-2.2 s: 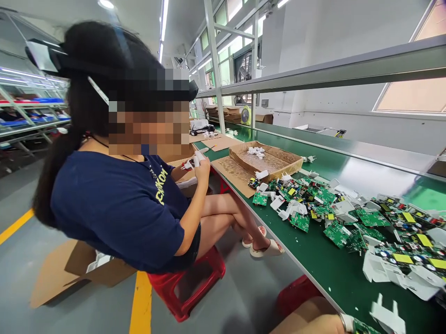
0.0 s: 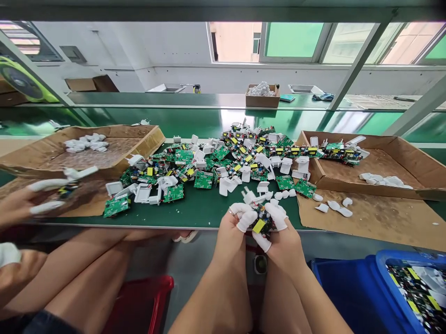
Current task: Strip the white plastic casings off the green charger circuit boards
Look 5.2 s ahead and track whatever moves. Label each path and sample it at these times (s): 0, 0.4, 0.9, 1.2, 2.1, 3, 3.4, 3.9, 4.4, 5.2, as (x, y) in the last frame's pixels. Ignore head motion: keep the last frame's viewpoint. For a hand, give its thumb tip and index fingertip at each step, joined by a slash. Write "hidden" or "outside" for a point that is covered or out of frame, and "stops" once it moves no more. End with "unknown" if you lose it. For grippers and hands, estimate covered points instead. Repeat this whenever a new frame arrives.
green charger board with white plug: (259, 217) (254, 206) (260, 107) (244, 119) stops
green charger board with white plug: hidden hidden (217, 175) (212, 174) (229, 205) (251, 214) (251, 217) (246, 226) (241, 227) (241, 221)
left hand: (255, 212)/(254, 210) (251, 210)/(258, 203) (226, 189)/(229, 185) (225, 178)/(225, 174) (238, 207)/(234, 198) (258, 214)/(258, 208) (262, 219)/(260, 208) (261, 228)/(253, 214) (247, 221)/(248, 214) (248, 224)/(246, 208)
right hand: (260, 225)/(266, 201) (257, 215)/(260, 187) (258, 118)/(265, 105) (275, 176)/(273, 177) (278, 220)/(279, 208) (263, 223)/(263, 198) (263, 223)/(258, 200) (269, 216)/(249, 207) (245, 235)/(242, 208) (254, 228)/(242, 215)

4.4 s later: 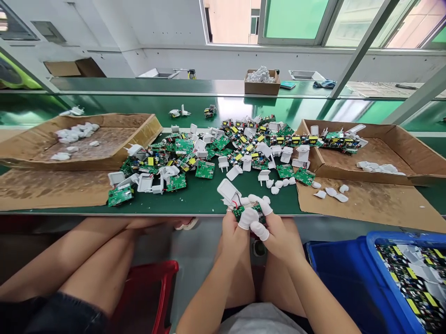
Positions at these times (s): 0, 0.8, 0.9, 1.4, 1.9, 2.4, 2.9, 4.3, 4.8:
green charger board with white plug: (245, 211) (246, 205) (244, 202) (248, 200) (256, 201) (263, 207) (250, 189) (230, 109) (230, 109)
green charger board with white plug: hidden hidden hidden hidden hidden hidden hidden (207, 175) (252, 206)
left hand: (250, 206)/(250, 200) (251, 209)/(248, 195) (243, 203)/(238, 190) (254, 206)/(247, 190) (259, 209)/(250, 196) (257, 200)/(256, 200) (246, 189)/(250, 187) (196, 174)/(203, 166) (244, 220)/(257, 204)
right hand: (248, 219)/(245, 195) (257, 212)/(245, 201) (255, 213)/(247, 199) (272, 200)/(267, 193) (268, 209)/(262, 193) (259, 217)/(266, 196) (254, 200)/(253, 176) (276, 189)/(276, 183) (279, 196)/(274, 192)

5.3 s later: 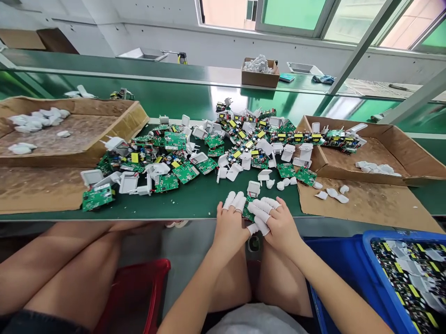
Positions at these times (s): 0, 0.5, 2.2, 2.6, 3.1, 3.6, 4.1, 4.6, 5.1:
green charger board with white plug: (250, 206) (266, 220) (300, 252) (295, 222) (261, 215) (303, 223) hidden (266, 240) hidden
left hand: (254, 223)/(242, 199) (253, 222)/(246, 198) (264, 227)/(265, 210) (259, 227)/(255, 201) (252, 212)/(244, 202) (267, 215)/(256, 199) (266, 216)/(260, 201) (267, 213)/(264, 196) (261, 202)/(259, 196)
right hand: (260, 215)/(247, 209) (256, 212)/(254, 200) (262, 227)/(254, 223) (262, 214)/(261, 214) (272, 189)/(270, 181) (274, 236)/(264, 222) (282, 214)/(281, 202) (269, 215)/(266, 198) (265, 220)/(276, 196)

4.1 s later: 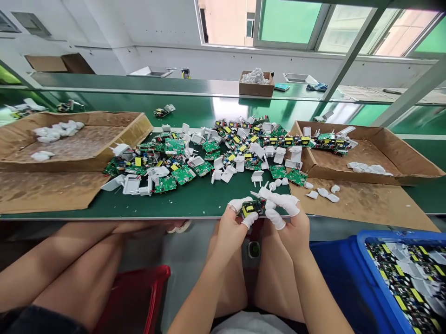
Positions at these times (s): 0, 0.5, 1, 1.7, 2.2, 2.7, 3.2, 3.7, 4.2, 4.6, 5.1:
green charger board with white plug: (254, 207) (231, 210) (228, 219) (263, 205) (246, 144) (235, 85) (176, 109) stops
left hand: (256, 213)/(252, 201) (257, 211)/(254, 195) (250, 199)/(250, 195) (255, 213)/(258, 206) (242, 173)/(249, 164) (214, 178)/(216, 176) (228, 179)/(226, 178) (223, 182)/(219, 181) (233, 159)/(227, 157) (188, 173)/(182, 170) (185, 177)/(183, 176)
right hand: (268, 210)/(266, 198) (258, 213)/(256, 196) (254, 217)/(264, 194) (260, 221)/(265, 188) (250, 180)/(248, 159) (239, 102)/(248, 94) (277, 191)/(276, 180) (282, 192)/(283, 187) (286, 188)/(285, 180) (286, 188)/(285, 181) (292, 187)/(290, 177)

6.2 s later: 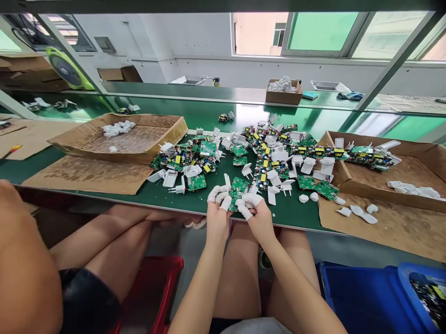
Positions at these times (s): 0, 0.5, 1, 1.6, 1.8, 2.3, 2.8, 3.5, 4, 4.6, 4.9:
green charger board with white plug: (235, 200) (243, 204) (262, 209) (279, 213) (284, 217) (286, 219) (288, 209) (282, 209) (292, 215) (289, 206) (288, 152)
left hand: (231, 197)/(220, 188) (233, 205)/(224, 194) (250, 209)/(250, 199) (285, 219)/(279, 203) (286, 221)/(283, 208) (291, 216)/(288, 209) unknown
right hand: (240, 205)/(239, 199) (240, 223)/(240, 197) (260, 220)/(258, 209) (284, 214)/(273, 213) (286, 226)/(278, 209) (282, 229)/(275, 211) (289, 215)/(283, 208) (302, 214)/(297, 212) (287, 227)/(302, 202) (287, 213)/(296, 183) (284, 153)/(289, 138)

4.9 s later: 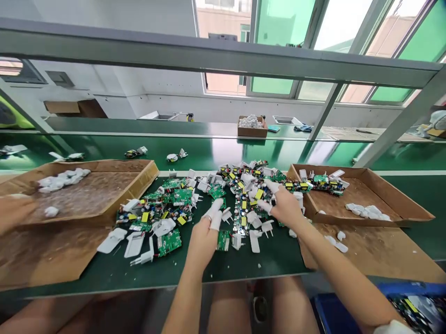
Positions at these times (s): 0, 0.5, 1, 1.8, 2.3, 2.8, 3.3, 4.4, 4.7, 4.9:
green charger board with white plug: (263, 196) (223, 191) stops
green charger board with white plug: (222, 240) (217, 234) (227, 262) (263, 280) (263, 278) (262, 285) (261, 274) (266, 271) (269, 269) (270, 271)
left hand: (226, 214)/(228, 205) (218, 239)/(217, 226) (222, 252)/(229, 243) (276, 280)/(266, 259) (270, 289)/(266, 266) (258, 290)/(263, 267) (263, 272)/(262, 259) (269, 278)/(266, 262) (274, 274)/(266, 261) (274, 269)/(268, 258)
right hand: (260, 197)/(262, 181) (258, 159)/(262, 155) (293, 234)/(292, 226) (277, 290)/(278, 268) (272, 292)/(259, 256) (263, 296)/(255, 269) (266, 284)/(256, 264) (286, 296)/(271, 278) (320, 246)/(323, 234) (318, 256)/(314, 245)

